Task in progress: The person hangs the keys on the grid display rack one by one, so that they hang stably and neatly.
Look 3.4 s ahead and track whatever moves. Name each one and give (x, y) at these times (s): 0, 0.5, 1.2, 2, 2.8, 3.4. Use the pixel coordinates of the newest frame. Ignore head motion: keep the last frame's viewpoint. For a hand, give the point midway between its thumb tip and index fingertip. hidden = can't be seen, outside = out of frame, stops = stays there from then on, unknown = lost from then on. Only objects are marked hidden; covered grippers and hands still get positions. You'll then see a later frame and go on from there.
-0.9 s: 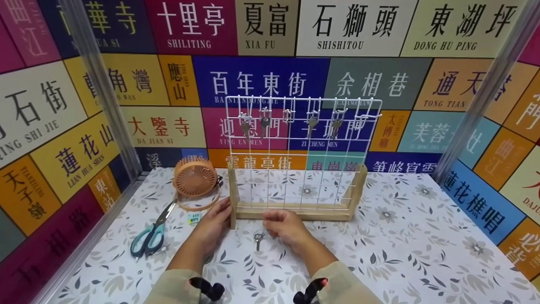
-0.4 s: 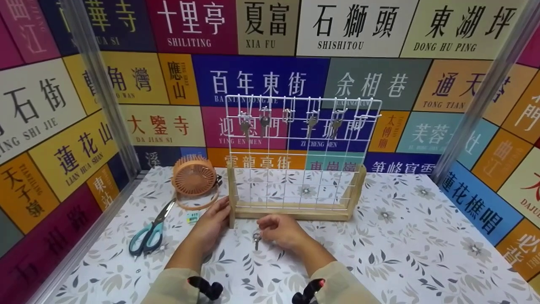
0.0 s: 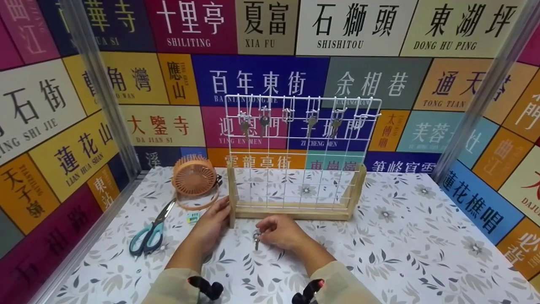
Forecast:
small metal key with ring: (256, 240) (261, 229) (310, 181) (382, 124) (373, 127) (360, 127)
right hand: (265, 230) (267, 213) (311, 169) (389, 104) (385, 116) (369, 157)

